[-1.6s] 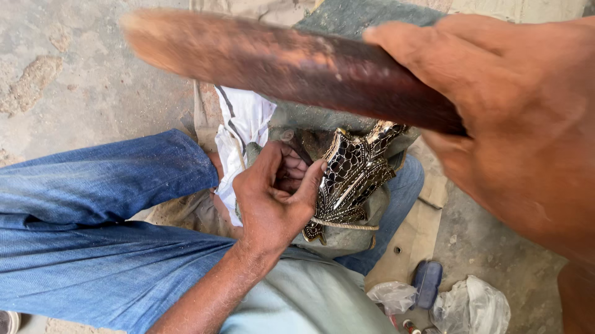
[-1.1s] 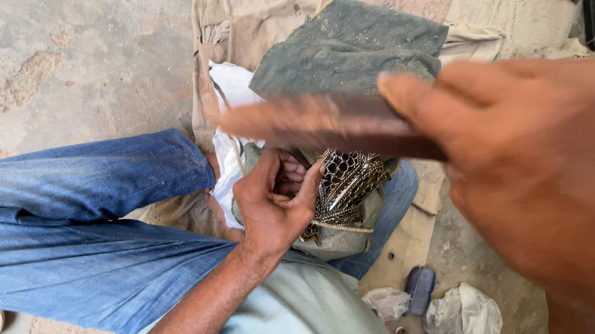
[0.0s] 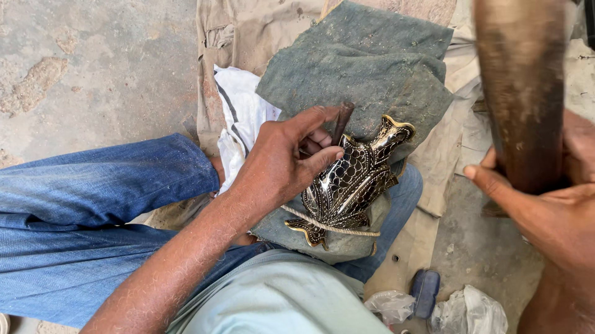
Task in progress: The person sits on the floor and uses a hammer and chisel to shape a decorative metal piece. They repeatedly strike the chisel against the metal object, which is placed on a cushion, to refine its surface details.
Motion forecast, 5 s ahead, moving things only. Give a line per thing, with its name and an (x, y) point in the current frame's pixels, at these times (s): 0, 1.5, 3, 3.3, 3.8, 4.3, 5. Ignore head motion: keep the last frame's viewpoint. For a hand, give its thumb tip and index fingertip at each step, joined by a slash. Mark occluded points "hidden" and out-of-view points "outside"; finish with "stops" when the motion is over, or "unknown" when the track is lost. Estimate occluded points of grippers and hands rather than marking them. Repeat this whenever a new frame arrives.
wooden mallet stick: (522, 88) (488, 227) (410, 246) (462, 276) (394, 257) (373, 247) (373, 247)
small metal chisel: (340, 125) (394, 178) (391, 203) (391, 205) (303, 94) (300, 115) hidden
left hand: (339, 154)/(340, 113) (378, 195)/(407, 163) (369, 192)/(413, 202) (375, 201)/(413, 203) (309, 120)/(305, 93) (304, 131)/(312, 109) (322, 116)/(332, 95)
right hand: (473, 171)/(498, 142) (427, 261)/(447, 242) (388, 268)/(409, 264) (402, 261)/(417, 258) (375, 250)/(382, 242) (397, 182)/(431, 161) (428, 150)/(453, 131)

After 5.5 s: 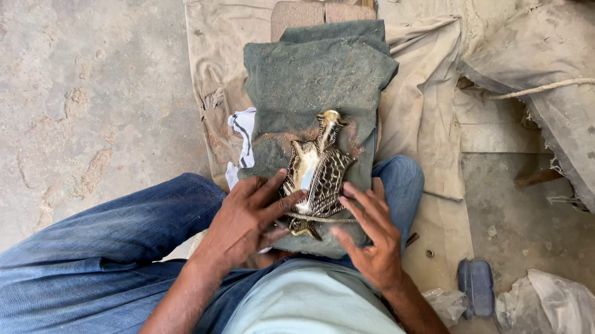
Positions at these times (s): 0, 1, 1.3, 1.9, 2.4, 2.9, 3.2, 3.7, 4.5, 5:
wooden mallet stick: (378, 190) (375, 236) (384, 240) (464, 198) (503, 144) (458, 155) (487, 153) (449, 165) (453, 164) (430, 184)
small metal chisel: hidden (280, 187) (277, 189) (358, 160) (362, 160) (363, 160) (361, 160) (361, 164) (360, 167) (359, 169)
ornate engraved brass piece: (316, 176) (333, 146) stops
left hand: (291, 233)/(305, 185) (265, 208)/(286, 187) (278, 196)/(291, 180) (352, 180)/(365, 150) (354, 178)/(368, 145) (353, 177)/(368, 147) (353, 176)/(367, 145) (351, 180)/(367, 150) stops
right hand: (330, 224)/(340, 193) (375, 221)/(376, 207) (376, 256)/(391, 241) (418, 236)/(430, 213) (465, 193)/(470, 163) (459, 195)/(460, 169) (459, 188)/(463, 165) (456, 200)/(458, 175) (450, 198)/(457, 182) (449, 205)/(448, 182)

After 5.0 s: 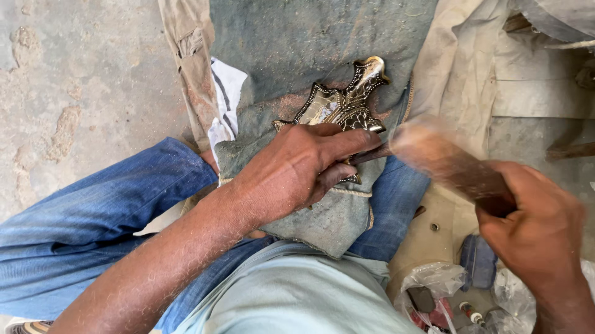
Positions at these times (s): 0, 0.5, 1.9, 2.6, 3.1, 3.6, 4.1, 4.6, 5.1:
wooden mallet stick: (457, 169) (539, 150) (466, 233) (518, 203) (464, 202) (528, 206) (517, 196) (463, 200) (483, 190)
small metal chisel: (367, 155) (369, 156) (320, 133) (393, 182) (391, 182) (393, 180) (390, 179) stops
left hand: (354, 173)/(379, 136) (358, 172)/(386, 138) (343, 152)/(345, 99) (378, 195)/(407, 171) (373, 194)/(405, 168) (374, 193)/(405, 165) (372, 194)/(403, 168) (374, 193)/(405, 165) (373, 193)/(404, 161)
right hand: (477, 195)/(480, 167) (481, 186)/(496, 161) (401, 216)/(423, 201) (470, 225)/(486, 215) (479, 226)/(493, 205) (476, 224)/(493, 209) (474, 219)/(493, 199) stops

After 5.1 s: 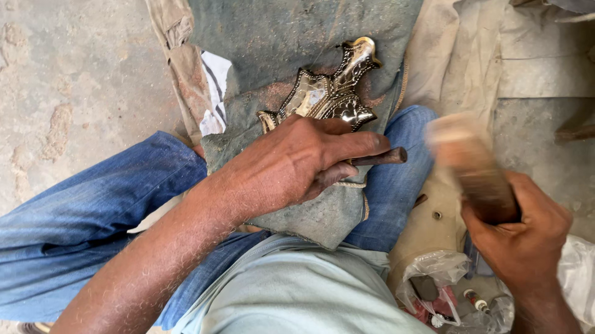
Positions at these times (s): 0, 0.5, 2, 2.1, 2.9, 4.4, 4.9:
wooden mallet stick: (477, 172) (544, 174) (467, 182) (536, 187) (542, 180) (534, 185) (535, 190)
small metal chisel: (376, 159) (367, 160) (366, 167) (365, 167) (366, 165) (360, 169) (361, 165)
left hand: (359, 178)/(389, 144) (354, 177)/(384, 143) (350, 180)/(384, 157) (348, 180)/(383, 158) (351, 179)/(385, 156) (342, 182)/(378, 156) (342, 177)/(375, 153)
right hand: (469, 201)/(483, 179) (460, 193)/(478, 186) (453, 195)/(470, 191) (454, 195)/(470, 194) (455, 192)/(469, 184) (454, 198)/(469, 186) (453, 188)/(472, 179)

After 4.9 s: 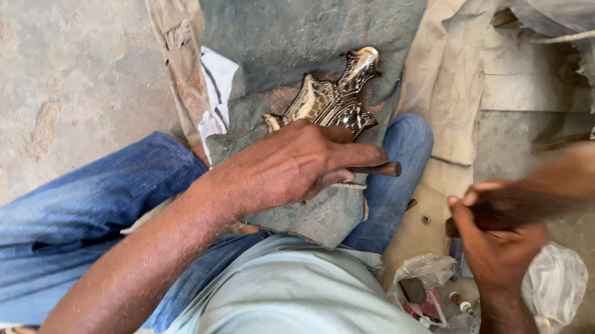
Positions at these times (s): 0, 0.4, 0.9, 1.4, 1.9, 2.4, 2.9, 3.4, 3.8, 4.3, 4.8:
wooden mallet stick: (530, 197) (484, 189) (518, 280) (504, 229) (504, 197) (457, 197) (509, 205) (432, 197) (499, 191) (439, 189) (479, 182)
small metal chisel: (372, 169) (371, 173) (389, 153) (390, 147) (398, 167) (396, 166) (396, 167) (394, 163) stops
left hand: (353, 180)/(386, 157) (358, 184)/(390, 163) (376, 173)/(400, 141) (371, 169)/(392, 141) (384, 180)/(416, 158) (381, 183)/(419, 158) (376, 181)/(413, 161) (377, 179)/(418, 155) (376, 177)/(410, 155) (372, 185)/(409, 155) (382, 180)/(416, 153)
right hand: (453, 194)/(471, 185) (450, 203)/(467, 193) (434, 227)/(472, 223) (430, 239)/(449, 219) (449, 211)/(462, 198) (434, 213)/(447, 203) (444, 204)/(462, 193) (429, 214)/(443, 195) (440, 203)/(452, 191) (430, 208)/(444, 187) (435, 203)/(446, 188)

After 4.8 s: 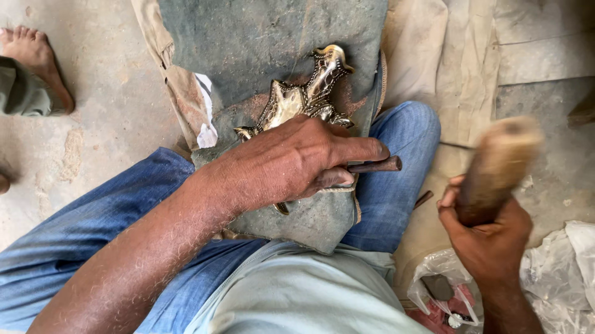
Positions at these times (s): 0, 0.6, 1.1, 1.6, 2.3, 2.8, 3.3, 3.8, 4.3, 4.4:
wooden mallet stick: (495, 173) (437, 180) (514, 166) (470, 173) (455, 172) (509, 170) (441, 178) (465, 181) (509, 208) (506, 175)
left hand: (360, 187)/(395, 154) (358, 188)/(393, 153) (352, 186)/(387, 151) (350, 185)/(384, 153) (354, 186)/(391, 150) (352, 188)/(388, 153) (349, 187)/(382, 154) (347, 189)/(377, 154) (350, 189)/(385, 154) (349, 190)/(382, 155)
right hand: (445, 200)/(456, 183) (436, 213)/(442, 190) (439, 198)/(449, 182) (435, 204)/(443, 182) (434, 199)/(444, 189) (437, 193)/(452, 177) (432, 204)/(447, 178) (430, 207)/(444, 195) (445, 203)/(470, 186) (425, 208)/(434, 196)

